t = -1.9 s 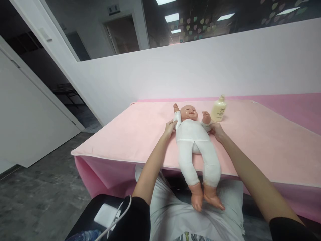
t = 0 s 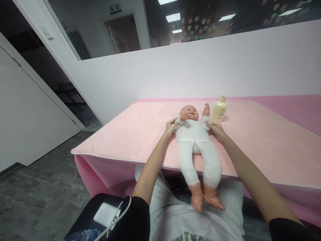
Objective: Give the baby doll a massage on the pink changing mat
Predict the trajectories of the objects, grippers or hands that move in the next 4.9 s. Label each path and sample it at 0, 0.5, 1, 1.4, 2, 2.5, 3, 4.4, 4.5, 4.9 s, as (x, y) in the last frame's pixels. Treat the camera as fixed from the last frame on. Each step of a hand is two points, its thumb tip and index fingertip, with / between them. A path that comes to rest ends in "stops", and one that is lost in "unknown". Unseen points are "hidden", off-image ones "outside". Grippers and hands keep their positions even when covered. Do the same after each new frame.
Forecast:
left hand: (181, 125)/(181, 117) (181, 122)/(180, 118) (180, 120)/(179, 121) (179, 120)/(177, 124) (180, 126)/(181, 119) (179, 121)/(176, 119) (174, 131)/(175, 129) (183, 138)/(179, 134) (180, 146)/(175, 141) (181, 144)/(176, 141)

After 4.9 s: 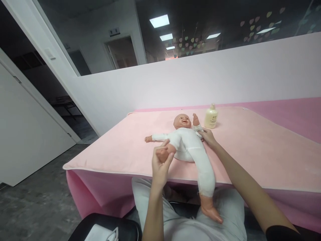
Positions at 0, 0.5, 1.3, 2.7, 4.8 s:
left hand: (173, 153)/(168, 150) (171, 163)/(166, 157) (191, 157)/(186, 153) (178, 168)/(172, 163) (177, 159)/(174, 158)

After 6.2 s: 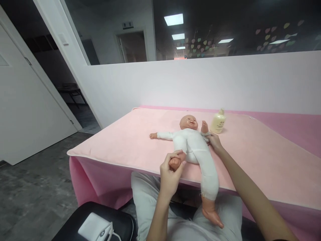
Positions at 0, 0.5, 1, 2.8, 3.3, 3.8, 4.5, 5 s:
baby doll with white cloth body: (192, 147) (192, 147) (191, 146) (188, 141) stops
left hand: (184, 161)/(180, 160) (182, 154)/(180, 153) (171, 156)/(167, 148) (169, 127)/(164, 125) (162, 125)/(156, 127) (180, 130)/(176, 119) (174, 125)/(167, 118) (181, 130)/(179, 122)
right hand: (206, 137)/(205, 136) (205, 136)/(204, 136) (205, 135)/(203, 136) (203, 180)/(208, 164) (187, 199)/(191, 180) (207, 147)/(213, 136) (207, 135)/(216, 127) (189, 134)/(189, 128)

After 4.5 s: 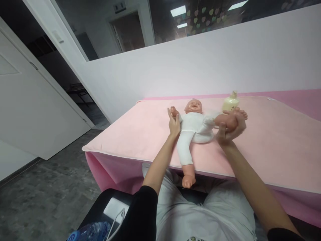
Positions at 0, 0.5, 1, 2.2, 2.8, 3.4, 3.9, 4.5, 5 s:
left hand: (180, 115)/(171, 108) (187, 119)/(184, 111) (184, 117)/(179, 110) (177, 114)/(173, 108) (178, 115)/(174, 110) (178, 115)/(174, 110) (187, 120)/(185, 112) stops
right hand: (217, 123)/(228, 113) (196, 124)/(196, 117) (204, 124)/(209, 114) (198, 133)/(200, 128) (198, 132)/(198, 124) (199, 130)/(201, 122) (196, 129)/(193, 121) stops

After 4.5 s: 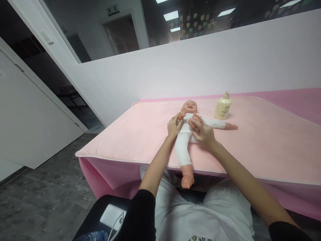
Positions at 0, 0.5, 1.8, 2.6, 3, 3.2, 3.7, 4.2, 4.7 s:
right hand: (194, 129)/(191, 120) (194, 131)/(191, 121) (192, 129)/(187, 122) (194, 131)/(192, 123) (192, 130)/(188, 122) (190, 131)/(185, 123) (192, 131)/(186, 123) (190, 131)/(185, 123) (193, 130)/(189, 122)

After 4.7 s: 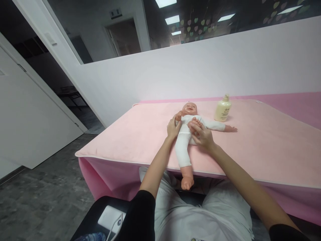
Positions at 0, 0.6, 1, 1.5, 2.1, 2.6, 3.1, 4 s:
left hand: (181, 122)/(178, 114) (175, 118)/(171, 114) (175, 118)/(171, 114) (175, 119)/(170, 114) (175, 119)/(170, 114) (175, 119)/(171, 114) (175, 122)/(172, 122) (157, 119)/(157, 121)
right hand: (193, 132)/(189, 124) (194, 133)/(195, 124) (203, 132)/(217, 119) (209, 127)/(214, 116) (202, 170)/(206, 165) (236, 176)/(231, 161) (210, 118)/(207, 117) (221, 118)/(221, 117)

